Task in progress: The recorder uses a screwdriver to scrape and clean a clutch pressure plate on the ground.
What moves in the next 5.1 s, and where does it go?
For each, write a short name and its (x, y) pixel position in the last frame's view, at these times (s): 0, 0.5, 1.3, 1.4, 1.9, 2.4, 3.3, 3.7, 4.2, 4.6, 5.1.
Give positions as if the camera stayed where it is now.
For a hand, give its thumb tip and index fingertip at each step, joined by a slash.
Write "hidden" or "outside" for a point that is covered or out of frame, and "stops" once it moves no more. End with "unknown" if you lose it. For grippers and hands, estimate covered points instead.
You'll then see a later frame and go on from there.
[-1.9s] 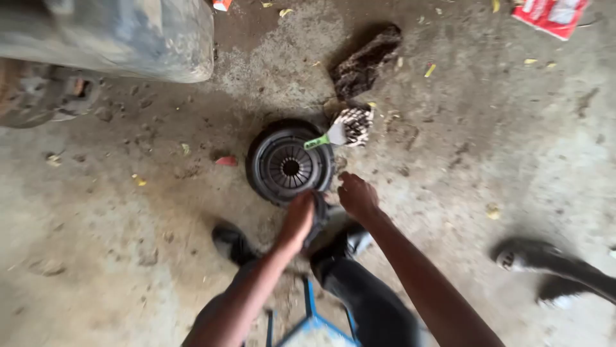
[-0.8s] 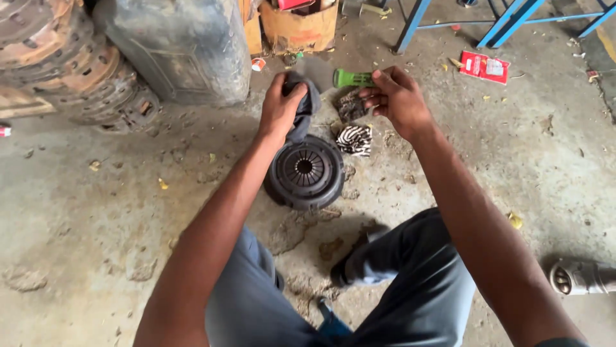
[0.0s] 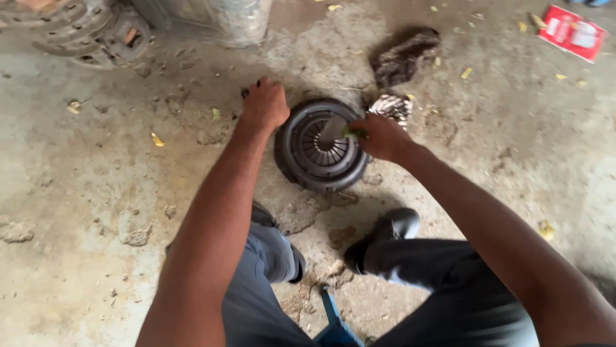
green-handled metal scraper: (346, 131) (325, 127) (317, 110) (317, 111) (318, 115) (319, 117) (317, 119) (318, 117) (322, 112) (321, 115) (323, 121)
left hand: (281, 103)/(277, 89) (296, 91)/(290, 83) (297, 128)/(293, 124) (299, 133)/(294, 123) (296, 142)/(292, 122) stops
right hand: (358, 137)/(349, 127) (332, 135)/(327, 130) (326, 123)/(323, 119) (322, 121)/(320, 118) (320, 124)/(319, 122) (325, 125)/(323, 122) (325, 125)/(322, 123) (324, 123)/(320, 122) (332, 115)/(328, 115) (330, 121)/(323, 119) (330, 124)/(320, 126)

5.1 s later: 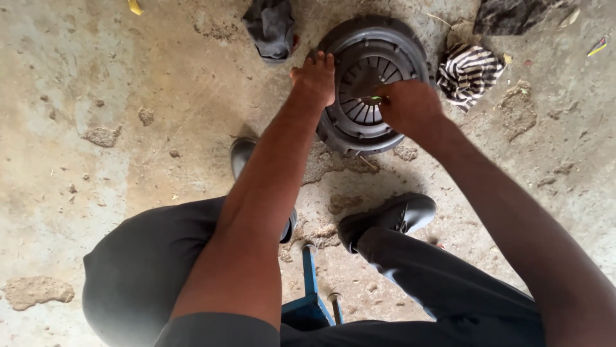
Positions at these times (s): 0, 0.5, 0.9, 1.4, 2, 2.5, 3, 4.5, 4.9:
right hand: (382, 105)/(368, 98) (372, 96)/(367, 88) (377, 102)/(369, 96) (371, 105)/(371, 98) (370, 108)/(366, 102) (378, 103)/(369, 102) (373, 102)/(371, 93) (378, 120)/(380, 113) (371, 109)/(376, 109)

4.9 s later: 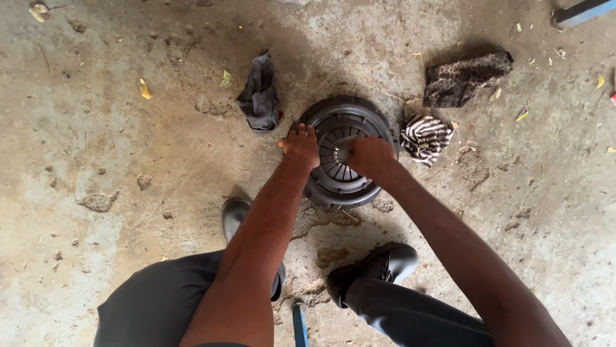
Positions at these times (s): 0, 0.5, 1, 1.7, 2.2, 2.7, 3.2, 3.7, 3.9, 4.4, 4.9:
green-handled metal scraper: (350, 151) (348, 151) (349, 142) (351, 144) (353, 143) (348, 143) (355, 144) stops
right hand: (344, 161)/(349, 161) (342, 156)/(345, 154) (350, 150)/(346, 147) (351, 152)/(349, 149) (351, 149)/(350, 148) (347, 155)/(347, 152) (354, 155)/(353, 152) (358, 153)/(358, 149) (360, 152)/(354, 147) (355, 155)/(357, 154) (350, 150)/(351, 148)

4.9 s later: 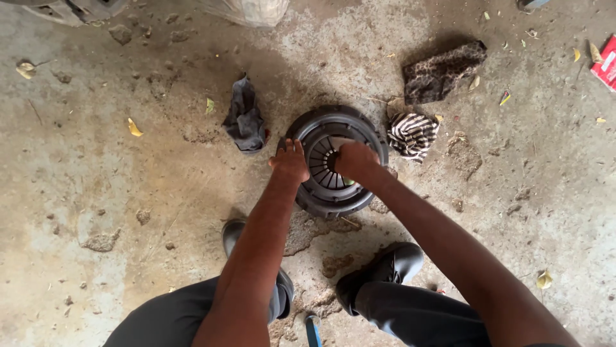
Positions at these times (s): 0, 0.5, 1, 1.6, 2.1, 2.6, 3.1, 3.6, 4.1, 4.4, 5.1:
green-handled metal scraper: (343, 152) (334, 159) (341, 154) (349, 141) (349, 132) (349, 133) (351, 134) (356, 130) (358, 133) (361, 134) (359, 143)
left hand: (301, 173)/(296, 139) (301, 175)/(294, 140) (300, 174)/(291, 139) (296, 175)/(286, 142) (296, 174)/(286, 139) (296, 175)/(287, 142) (298, 173)/(288, 139) (299, 173)/(290, 139) (318, 173)/(311, 131) (314, 171)/(313, 126) (309, 164)/(312, 128)
right hand: (336, 159)/(338, 156) (327, 161)/(332, 155) (337, 156)/(338, 143) (347, 136)/(346, 129) (349, 132)/(343, 130) (345, 136)/(342, 134) (347, 135)/(347, 132) (354, 134)/(355, 136) (350, 141)/(351, 145) (353, 140)/(353, 143) (348, 147)/(346, 149)

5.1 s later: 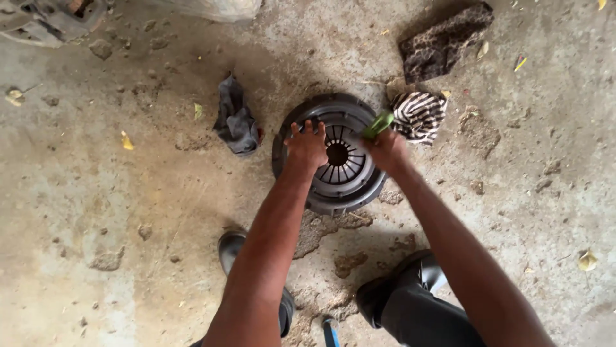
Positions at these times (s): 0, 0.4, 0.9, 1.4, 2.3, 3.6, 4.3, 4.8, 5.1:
green-handled metal scraper: (372, 130) (375, 127) (373, 133) (377, 134) (370, 141) (373, 149) (380, 159) (375, 159) (372, 169)
right hand: (361, 136)/(359, 138) (368, 132)/(366, 133) (370, 132)/(368, 133) (371, 139)/(363, 137) (367, 141)/(369, 138) (371, 148)/(372, 149) (373, 164)/(369, 164) (370, 162)/(371, 162) (365, 168)/(360, 163)

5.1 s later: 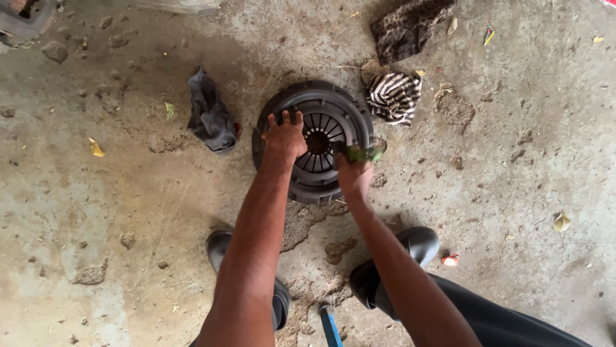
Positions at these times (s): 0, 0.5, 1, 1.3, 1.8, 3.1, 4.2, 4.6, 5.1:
green-handled metal scraper: (355, 152) (355, 152) (342, 154) (337, 171) (341, 177) (327, 165) (328, 150) (363, 137) (326, 149)
left hand: (298, 145)/(298, 110) (297, 143)/(298, 110) (299, 143)/(299, 109) (297, 143)/(299, 109) (298, 144)/(300, 109) (296, 141)/(300, 112) (270, 162)/(281, 131) (274, 153)/(286, 128) (278, 153)/(284, 123)
right hand: (347, 153)/(343, 148) (348, 152)/(344, 147) (329, 157)/(330, 155) (331, 170)/(325, 169) (339, 168)/(330, 166) (323, 163)/(316, 167) (310, 158)/(321, 160) (352, 133)/(354, 136) (316, 152)/(322, 149)

